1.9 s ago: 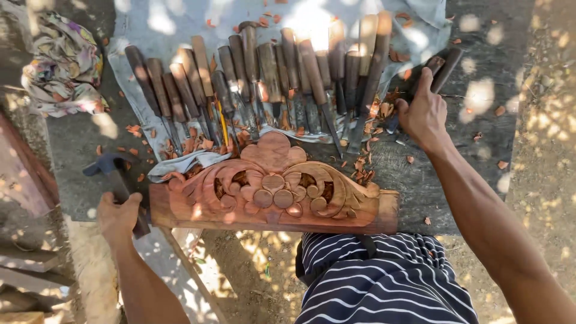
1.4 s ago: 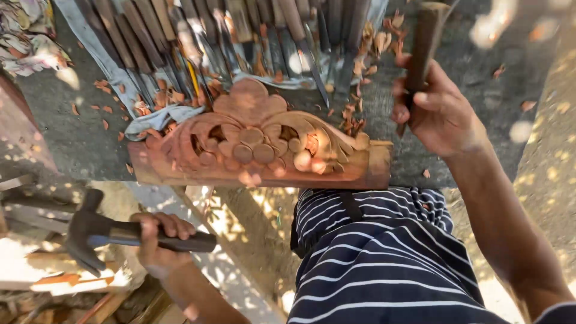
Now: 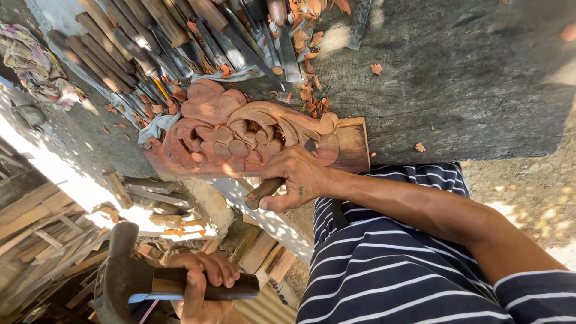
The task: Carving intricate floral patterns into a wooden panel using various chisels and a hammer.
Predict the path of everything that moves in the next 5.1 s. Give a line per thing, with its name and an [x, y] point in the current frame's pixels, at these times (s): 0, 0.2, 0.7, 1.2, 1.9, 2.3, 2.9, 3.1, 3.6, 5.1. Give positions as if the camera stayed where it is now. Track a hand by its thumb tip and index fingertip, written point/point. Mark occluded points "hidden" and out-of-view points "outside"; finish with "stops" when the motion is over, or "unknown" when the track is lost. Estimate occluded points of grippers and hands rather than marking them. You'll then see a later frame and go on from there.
claw hammer: [157, 283] [150, 293] [235, 253] [216, 247] [207, 241] [224, 236] [204, 275] [250, 216] [268, 204] [306, 178]
short brown-handled gouge: [279, 178] [280, 178] [280, 172] [281, 185] [278, 168] [281, 195] [277, 178] [283, 180] [345, 117] hidden
left hand: [190, 276]/[199, 271] [186, 287]/[200, 287] [266, 223]/[256, 225] [239, 241]/[232, 243] [257, 219]/[245, 217] [244, 252]/[241, 243] [247, 242]/[235, 253] [265, 230]/[254, 226] [252, 230]/[243, 228] [249, 217]/[242, 201]
right hand: [266, 204]/[270, 188] [270, 200]/[271, 187] [270, 199]/[271, 186] [273, 211]/[284, 194] [266, 188]/[269, 173] [274, 223]/[284, 205] [270, 200]/[272, 185] [277, 208]/[278, 192] [317, 141]/[323, 123] [336, 154]/[334, 143]

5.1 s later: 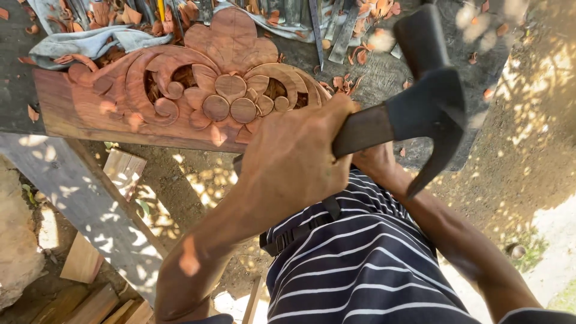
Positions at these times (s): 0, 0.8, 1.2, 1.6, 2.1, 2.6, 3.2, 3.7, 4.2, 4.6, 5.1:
claw hammer: [387, 124] [167, 156] [146, 153] [159, 149] stops
long narrow pointed chisel: [316, 27] [316, 27] outside [310, 180] [356, 204] [353, 197] [364, 199] [351, 193] [360, 184] [361, 203] [347, 198]
left hand: [344, 145]/[343, 122] [182, 166]/[157, 163] [159, 167]/[132, 142] [211, 229]/[235, 206] [379, 240]/[363, 223] [378, 221]/[358, 206] [399, 224]/[383, 214] [377, 216]/[360, 201] [388, 212]/[373, 197] [378, 226]/[359, 210] [360, 229]/[349, 211]
right hand: [347, 138]/[351, 126] [389, 3]/outside [287, 9]/outside [316, 176]/[316, 155] [356, 238]/[359, 208] [344, 224]/[352, 197] [365, 232]/[358, 215] [341, 219]/[345, 195] [340, 207]/[351, 191] [343, 220]/[356, 192] [337, 223]/[340, 196]

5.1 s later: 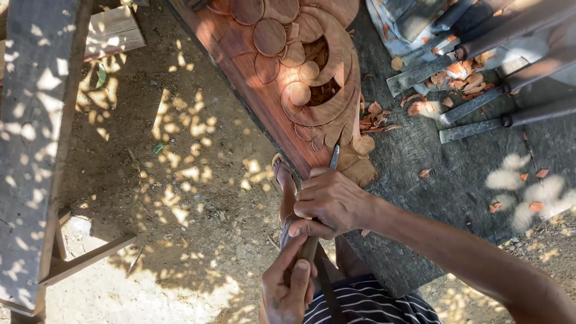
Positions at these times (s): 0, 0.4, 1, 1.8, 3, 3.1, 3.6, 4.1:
long narrow pointed chisel: [316, 225] [319, 230] [319, 228] [328, 235] [313, 232] [313, 228] [338, 255] [477, 267]
left hand: [301, 263]/[301, 238] [303, 274]/[304, 248] [307, 267]/[306, 237] [307, 275]/[308, 250] [297, 280]/[296, 252] [296, 273]/[294, 247] [291, 266]/[297, 250] [396, 221]/[397, 196]
right hand: [292, 239]/[314, 218] [294, 238]/[321, 220] [296, 237]/[317, 223] [310, 250]/[324, 226] [299, 250]/[317, 229] [299, 246]/[317, 228] [317, 274]/[337, 257] [489, 274]/[477, 270]

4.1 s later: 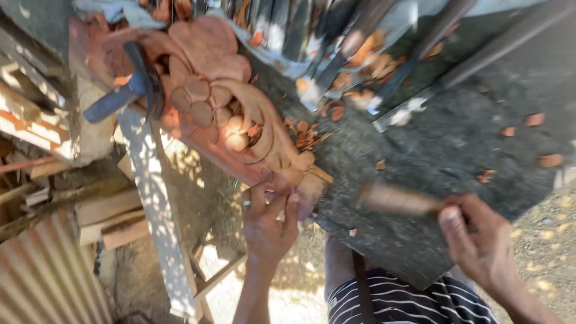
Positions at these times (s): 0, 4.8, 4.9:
wooden-handled flat chisel: [439, 87] [229, 183] [220, 195]
left hand: [296, 194]/[287, 177] [219, 193]/[249, 165] [210, 203]/[242, 182]

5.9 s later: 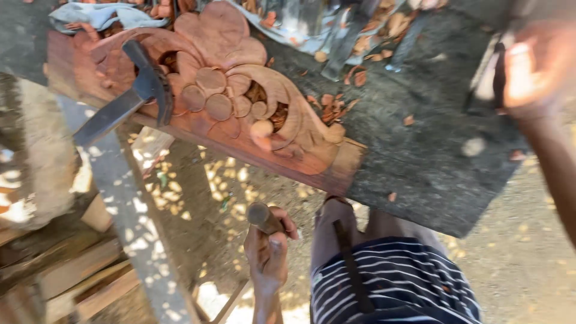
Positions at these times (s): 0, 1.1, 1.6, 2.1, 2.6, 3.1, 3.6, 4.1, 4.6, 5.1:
long narrow pointed chisel: [500, 54] [495, 7] [495, 7] [495, 7] [495, 7] [494, 15] outside [405, 199] [382, 171] [386, 170]
long dark-handled wide chisel: [353, 31] [353, 31] [449, 12] [427, 112] [395, 76] [390, 70] stops
left hand: [279, 239]/[282, 214] outside [348, 170]/[330, 146] [346, 172]/[329, 151] [349, 175]/[325, 146] [354, 164]/[328, 137] [348, 185]/[331, 170] [411, 256]/[385, 221] [371, 218]/[361, 191] [369, 210]/[357, 184]
right hand: [552, 42]/[559, 26] outside outside [451, 111]/[419, 114] [388, 78]/[400, 62] [482, 28]/outside [488, 24]/[488, 12] [372, 226]/[394, 197] [348, 202]/[357, 182] [346, 197]/[360, 177]

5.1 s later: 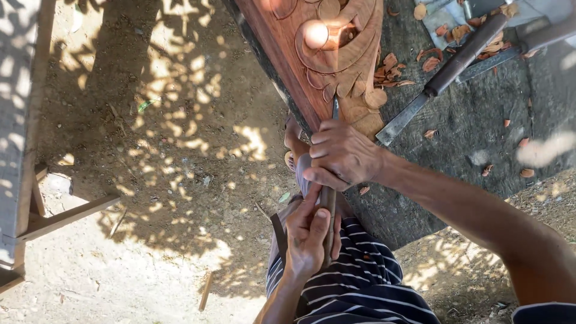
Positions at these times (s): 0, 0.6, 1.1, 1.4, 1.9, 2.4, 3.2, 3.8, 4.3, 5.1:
long narrow pointed chisel: [329, 180] [330, 183] [330, 183] [334, 189] [338, 188] [335, 185] [385, 215] [562, 144] outside [555, 108]
long dark-handled wide chisel: [429, 92] [429, 92] [429, 92] [429, 92] [429, 92] [429, 92] [429, 92] [429, 92] [429, 92] [315, 210]
left hand: [323, 209]/[323, 176] [321, 214]/[321, 184] [320, 215]/[322, 185] [323, 222]/[320, 192] [327, 222]/[327, 192] [328, 224]/[322, 193] [328, 189]/[326, 169] [321, 148]/[331, 118] [339, 158]/[349, 125] [288, 257]/[295, 218]
right hand: [307, 181]/[331, 172] [304, 187]/[331, 174] [304, 188]/[327, 174] [314, 197]/[336, 175] [315, 196]/[338, 175] [312, 195]/[336, 175] [367, 198]/[377, 206] [553, 146]/[555, 140] [539, 102]/outside [293, 220]/[306, 206]

